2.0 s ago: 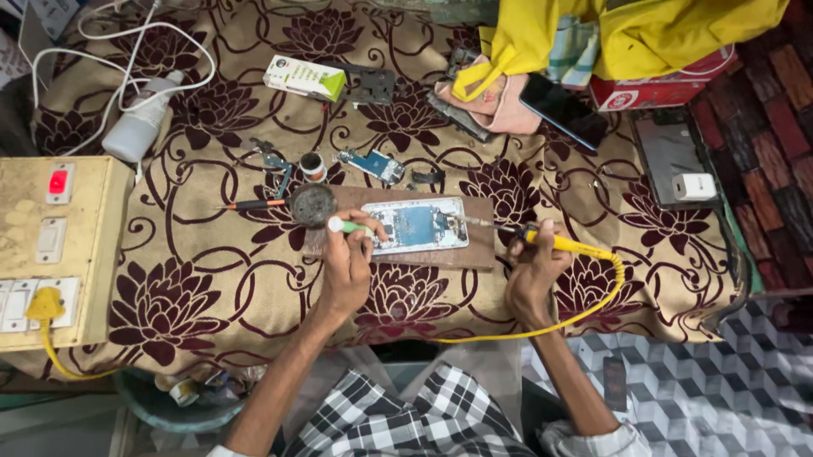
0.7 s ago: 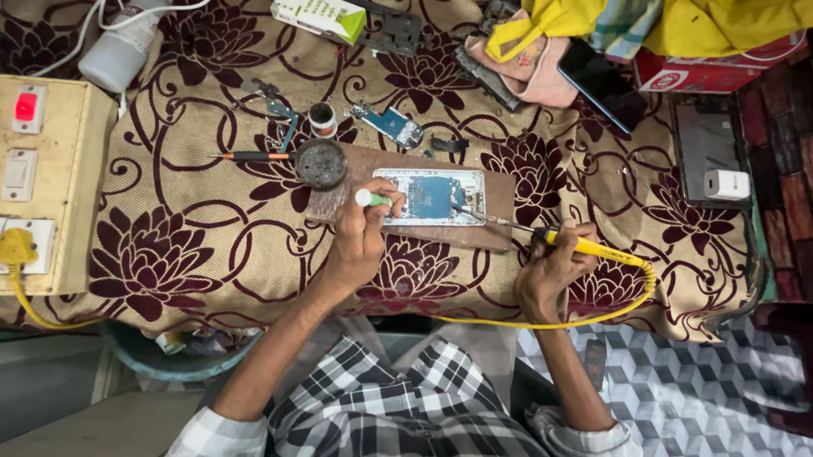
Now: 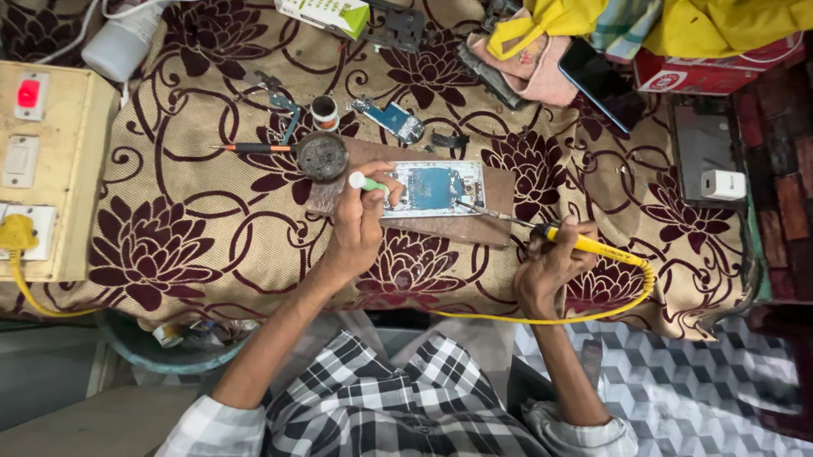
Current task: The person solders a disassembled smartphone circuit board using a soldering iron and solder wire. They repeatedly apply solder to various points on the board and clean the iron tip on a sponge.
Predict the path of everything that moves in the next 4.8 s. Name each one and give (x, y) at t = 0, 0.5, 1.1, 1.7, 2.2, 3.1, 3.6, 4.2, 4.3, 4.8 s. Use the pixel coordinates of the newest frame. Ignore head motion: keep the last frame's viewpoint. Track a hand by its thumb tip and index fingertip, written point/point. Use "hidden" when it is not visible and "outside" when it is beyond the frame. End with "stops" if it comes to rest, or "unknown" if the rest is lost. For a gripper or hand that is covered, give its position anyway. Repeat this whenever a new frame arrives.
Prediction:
green screwdriver with white cap: (367, 183) (364, 176) (396, 156) (429, 149) (427, 170) stops
left hand: (377, 185)/(390, 167) (377, 180)/(386, 150) (410, 164)/(420, 138) (437, 154)/(450, 154) (437, 176)/(448, 163) (434, 176)/(444, 175) (436, 176)/(440, 172) (435, 181)/(442, 178) (434, 182)/(443, 180) (431, 181)/(439, 174)

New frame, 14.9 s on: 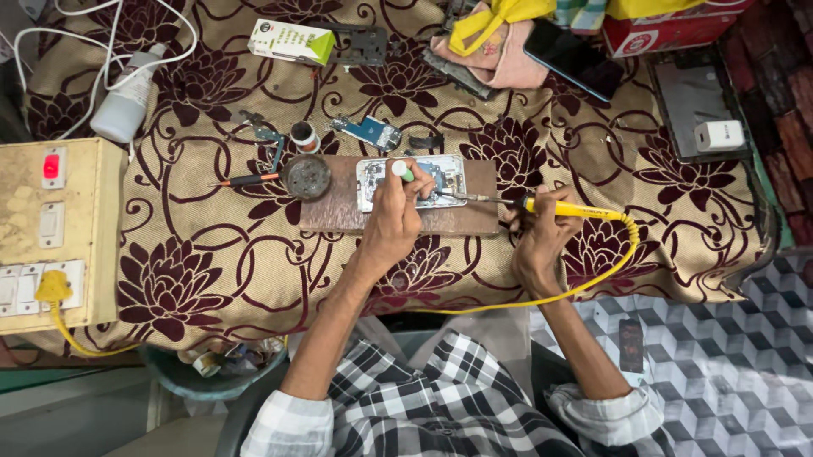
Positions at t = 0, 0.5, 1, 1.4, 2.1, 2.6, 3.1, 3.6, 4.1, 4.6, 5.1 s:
yellow soldering iron: (547, 206) (545, 205) (560, 210) (553, 207) (560, 197) (565, 234) (536, 305) (555, 312) (566, 297) (598, 306) (606, 323)
green screwdriver with white cap: (405, 173) (409, 174) (404, 172) (304, 221) (301, 195) (331, 220) (402, 254) (413, 265) (444, 281) (424, 273) (452, 302)
round dark tip-cleaning tin: (306, 176) (306, 176) (306, 176) (306, 176) (308, 174) (339, 186) (424, 205) (419, 205) (448, 209) (443, 211) (463, 229)
left hand: (413, 183)/(417, 181) (413, 182)/(421, 185) (414, 181)/(417, 169) (323, 224)/(339, 226) (337, 193)/(279, 172) (354, 204)/(314, 166) (437, 236)/(394, 181) (430, 242)/(393, 183) (451, 247)/(421, 189) (456, 241)/(411, 183) (469, 255)/(441, 205)
right hand: (544, 189)/(540, 204) (541, 187)/(533, 203) (566, 194)/(555, 205) (563, 196)/(547, 195) (608, 192)/(563, 222) (568, 224)/(547, 221) (517, 298)/(537, 275) (538, 286)/(536, 289) (555, 288)/(552, 277) (596, 288)/(587, 290) (596, 308)/(604, 291)

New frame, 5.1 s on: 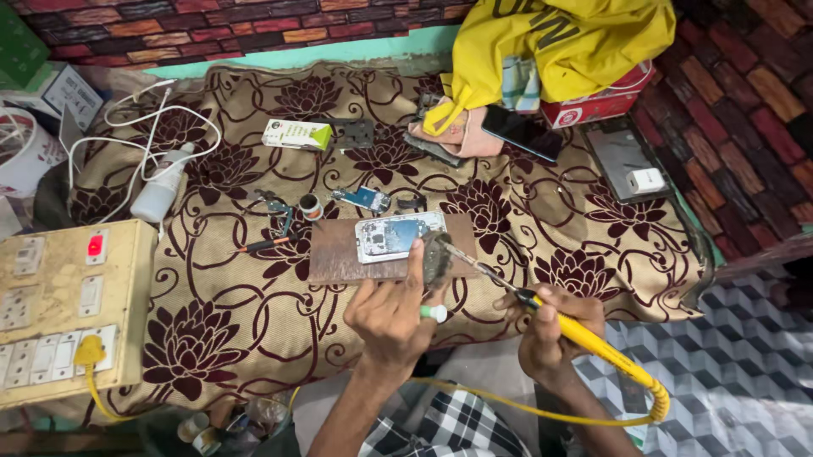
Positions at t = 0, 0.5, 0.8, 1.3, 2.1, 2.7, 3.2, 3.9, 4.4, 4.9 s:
yellow soldering iron: (559, 320) (547, 323) (549, 323) (552, 320) (545, 295) (522, 263) (524, 243) (523, 248) stops
green screwdriver with white cap: (431, 312) (413, 311) (399, 323) (400, 334) (364, 309) (311, 267) (353, 280) (330, 244) (341, 224) (337, 240)
round dark tip-cleaning tin: (434, 258) (416, 261) (397, 260) (399, 275) (357, 270) (314, 254) (313, 247) stops
left hand: (441, 274)/(413, 235) (417, 284)/(392, 236) (406, 277)/(377, 246) (409, 292)/(376, 254) (384, 279)/(343, 256) (352, 267)/(266, 240) (360, 275)/(350, 272) (337, 241)/(325, 228) (345, 230)/(366, 227) (345, 239)/(346, 221)
right hand: (547, 307)/(554, 296) (539, 308)/(541, 309) (539, 298)/(541, 304) (549, 310)/(544, 297) (544, 282)/(537, 272) (515, 258)/(517, 251) (524, 244)/(525, 235) (534, 242)/(519, 241) (534, 243)/(520, 242) (529, 243)/(516, 247)

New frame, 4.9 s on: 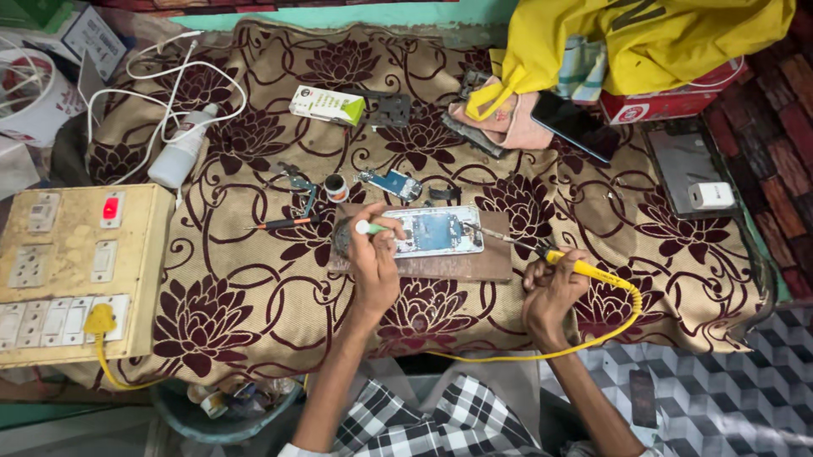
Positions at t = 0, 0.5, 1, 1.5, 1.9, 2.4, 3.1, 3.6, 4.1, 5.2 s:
green screwdriver with white cap: (372, 228) (378, 233) (388, 230) (381, 233) (390, 239) (381, 251) (366, 254) (374, 252) (370, 252) (367, 248)
left hand: (382, 230)/(383, 208) (385, 235)/(384, 203) (390, 236)/(393, 195) (383, 235)/(384, 201) (392, 240)/(382, 207) (387, 251)/(381, 224) (381, 255)/(357, 229) (382, 250)/(365, 219) (378, 251)/(360, 221) (375, 247)/(367, 220)
right hand: (579, 254)/(561, 254) (582, 257)/(562, 257) (577, 257)/(555, 255) (575, 261)/(562, 262) (573, 260)/(557, 266) (570, 261)/(557, 266) (567, 255)/(554, 265) (570, 257)/(558, 266) (561, 256)/(554, 269) (558, 255)/(552, 263)

